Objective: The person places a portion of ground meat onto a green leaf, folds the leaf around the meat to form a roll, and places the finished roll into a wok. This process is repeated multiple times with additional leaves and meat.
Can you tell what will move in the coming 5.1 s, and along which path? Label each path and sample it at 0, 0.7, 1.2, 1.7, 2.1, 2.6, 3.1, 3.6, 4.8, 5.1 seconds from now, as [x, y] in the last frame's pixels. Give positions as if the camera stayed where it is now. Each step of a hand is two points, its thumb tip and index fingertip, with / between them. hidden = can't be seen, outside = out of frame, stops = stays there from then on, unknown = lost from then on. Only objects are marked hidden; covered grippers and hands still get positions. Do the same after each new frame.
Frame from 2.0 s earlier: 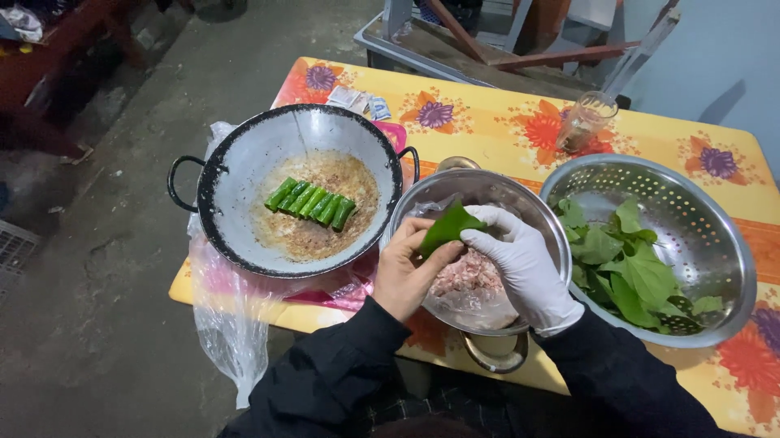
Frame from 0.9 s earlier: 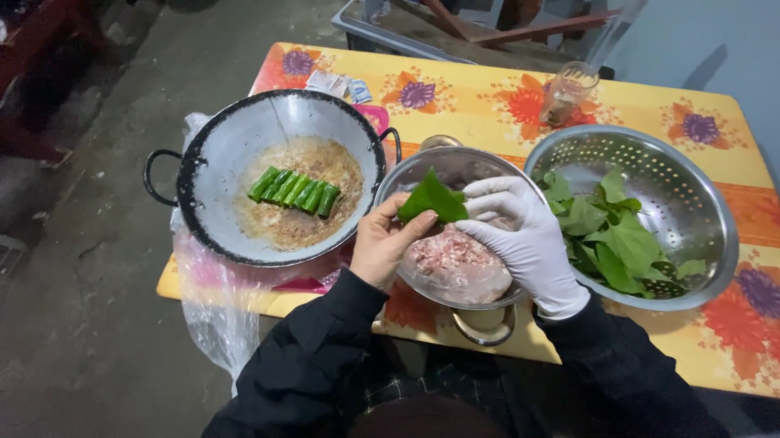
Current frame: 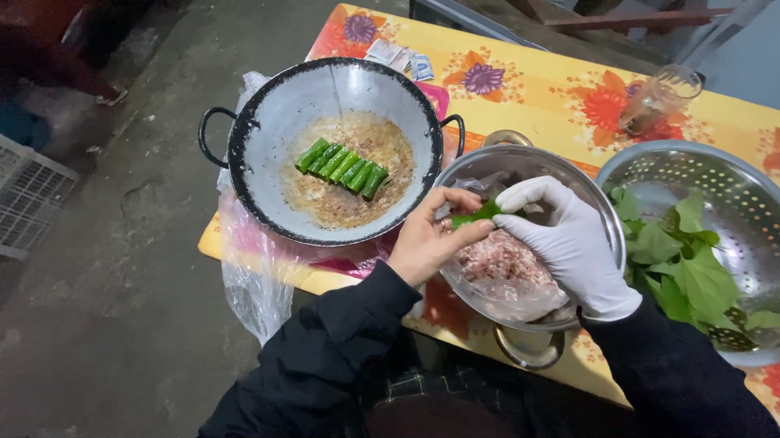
green leaf roll: [475, 215] [308, 144] [310, 140] [301, 146] stops
green leaf wrapper: hidden hidden hidden [598, 200] [477, 198] [470, 195] [469, 195] [469, 194] [498, 257] [503, 255]
left hand: [490, 226]/[477, 204] [300, 135]/[301, 134] [302, 146]/[305, 135] [579, 209]/[570, 176] [474, 192]/[465, 186] [467, 189]/[461, 182] [464, 190]/[458, 181] [464, 191]/[458, 180] [472, 244]/[485, 227] [479, 242]/[486, 231]
right hand: [487, 217]/[503, 207] [530, 266]/[522, 245] [738, 260]/outside [627, 208]/[650, 150] [524, 247]/[493, 222] [523, 251]/[499, 236] [527, 256]/[502, 236] [521, 258]/[513, 242] [500, 250]/[491, 221] [498, 248]/[492, 234]

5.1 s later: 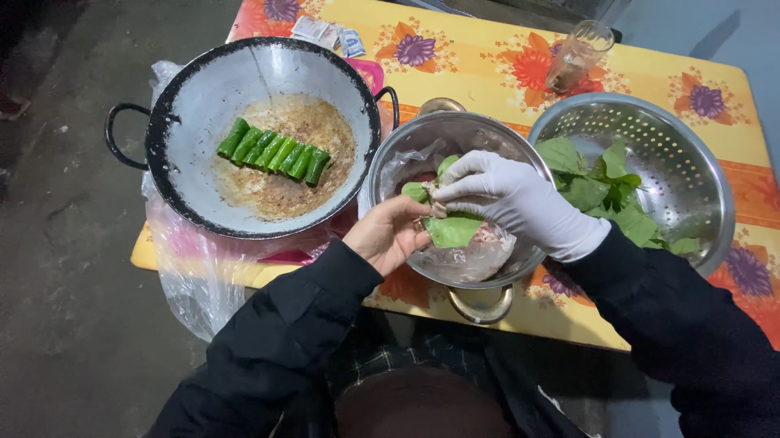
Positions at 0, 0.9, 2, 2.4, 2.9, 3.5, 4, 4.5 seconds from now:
green leaf wrapper: [448, 219] [449, 211] [418, 193] [428, 212] [442, 234] [439, 255] [426, 239] [432, 245]
portion of ground meat: [439, 202] [441, 195] [412, 176] [423, 193] [434, 215] [426, 228] [412, 214] [420, 219]
left hand: [426, 210]/[432, 200] [433, 213]/[437, 194] [396, 189]/[401, 182] [395, 212]/[407, 193] [414, 217]/[427, 207] [406, 209]/[432, 214] [426, 215]/[424, 201] [410, 229]/[424, 205]
right hand: [440, 212]/[433, 199] [461, 189]/[421, 176] [456, 203]/[453, 183] [468, 224]/[463, 208] [443, 212]/[438, 200] [424, 246]/[416, 209] [426, 230]/[416, 211] [418, 239]/[414, 208]

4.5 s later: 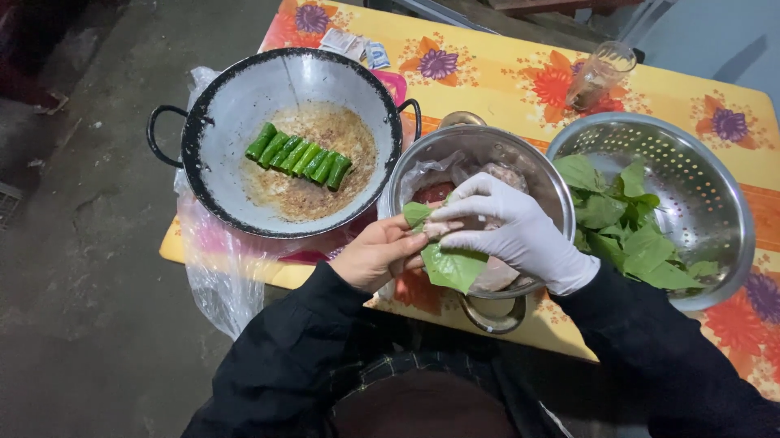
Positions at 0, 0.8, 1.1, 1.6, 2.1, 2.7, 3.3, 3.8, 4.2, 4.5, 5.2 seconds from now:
green leaf wrapper: [450, 253] [451, 248] [457, 245] [453, 228] [448, 213] [447, 206] [424, 225] [420, 241] [457, 251] [462, 238] [447, 197]
portion of ground meat: [440, 227] [444, 225] [451, 223] [450, 208] [446, 202] [442, 195] [420, 208] [420, 222] [451, 229] [462, 225] hidden
left hand: [429, 237]/[443, 214] [422, 224]/[434, 226] [435, 230]/[446, 217] [435, 215]/[450, 192] [430, 209]/[440, 184] [416, 185]/[440, 179] [395, 219]/[409, 191] [401, 227]/[413, 201] [446, 233]/[452, 207] [448, 225]/[456, 204] [460, 220]/[452, 197]
right hand: [437, 246]/[435, 217] [461, 241]/[457, 205] [467, 237]/[465, 203] [487, 199]/[486, 175] [476, 225]/[456, 154] [478, 171]/[463, 157] [460, 233]/[460, 226] [466, 212]/[465, 201] [461, 220]/[467, 193] [487, 250]/[485, 174] [466, 190]/[478, 175]

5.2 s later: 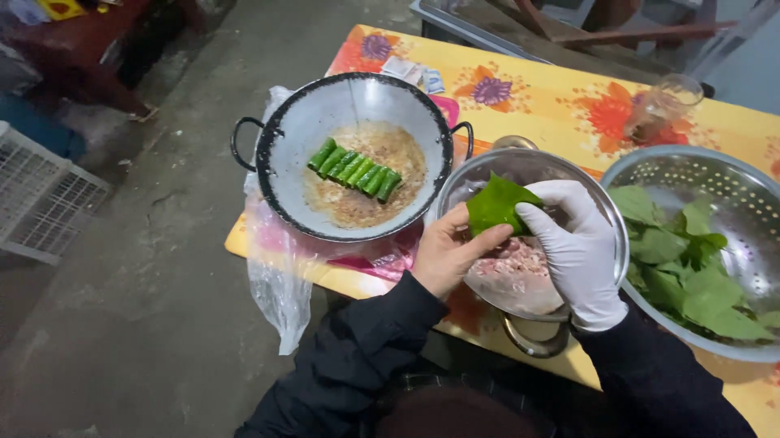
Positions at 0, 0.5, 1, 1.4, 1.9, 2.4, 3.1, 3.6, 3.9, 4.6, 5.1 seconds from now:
green leaf wrapper: [500, 206] [490, 204] [495, 200] [484, 210] [464, 219] [400, 177] [405, 181] [398, 191] stops
green leaf wrapper: hidden hidden hidden hidden hidden hidden [721, 290] [683, 219] [507, 193] [453, 220] [455, 219]
left hand: [509, 231]/[502, 209] [499, 218]/[486, 197] [491, 212]/[485, 196] [490, 222]/[481, 215] [472, 229]/[460, 201] [396, 187]/[391, 181] [410, 188]/[405, 181] [602, 238]/[595, 158] [515, 193]/[502, 166] [453, 205]/[452, 195] [458, 206]/[455, 195]
right hand: [517, 204]/[530, 190] [508, 204]/[520, 192] [503, 207]/[518, 193] [496, 206]/[508, 195] [470, 221]/[483, 203] [541, 230]/[548, 204] [751, 260]/[767, 252] [725, 194]/[726, 184] [577, 198]/[576, 174] [449, 244]/[448, 229] [465, 245]/[470, 231]

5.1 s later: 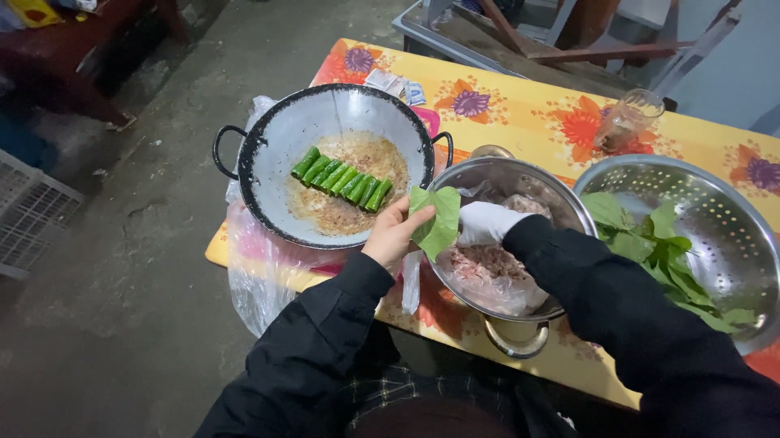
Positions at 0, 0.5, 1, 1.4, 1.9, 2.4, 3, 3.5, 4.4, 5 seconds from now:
green leaf wrapper: [435, 219] [434, 216] [436, 216] [439, 211] [481, 242] [484, 245] [486, 241] [485, 244] [486, 244] [489, 249]
portion of ground meat: hidden hidden hidden [484, 233] [475, 214] [482, 228] [486, 224] [492, 224] [486, 226] [478, 231]
left hand: [438, 206]/[436, 196] [434, 204]/[431, 194] [434, 201]/[434, 193] [433, 205]/[437, 192] [462, 204]/[475, 203] [458, 219]/[468, 216] [469, 224]/[473, 215] [464, 223]/[472, 211] [459, 231]/[474, 216] [474, 235]/[481, 219]
right hand: [447, 247]/[452, 234] [468, 245]/[462, 228] [420, 245]/[412, 233] [487, 240]/[486, 236] [476, 224]/[471, 215] [478, 234]/[488, 218] [489, 234]/[484, 208] [471, 243]/[477, 215] [498, 239]/[495, 206] [478, 239]/[480, 221]

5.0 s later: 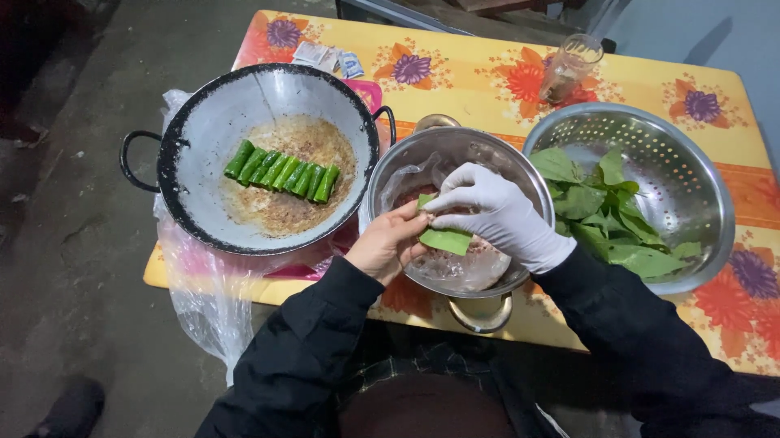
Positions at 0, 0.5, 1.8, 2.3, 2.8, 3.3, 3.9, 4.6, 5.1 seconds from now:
green leaf wrapper: [444, 234] [420, 222] [429, 220] [429, 215] [429, 215] [421, 187] [426, 184] [429, 203] [341, 165]
portion of ground meat: [430, 217] [416, 206] [419, 199] [425, 200] [416, 205] hidden hidden hidden hidden
left hand: [427, 220]/[433, 200] [409, 231]/[416, 194] [421, 197]/[423, 176] [416, 199]/[420, 177] [404, 184]/[430, 187] [431, 200]/[428, 189] [441, 200]/[430, 183] [426, 208]/[418, 191] [335, 168]/[326, 162]
right hand: [429, 227]/[429, 207] [467, 230]/[447, 199] [426, 206]/[426, 183] [423, 198]/[424, 171] [430, 221]/[423, 188] [421, 188]/[428, 174] [430, 187]/[440, 172] [413, 206]/[422, 182] [437, 196]/[436, 169]

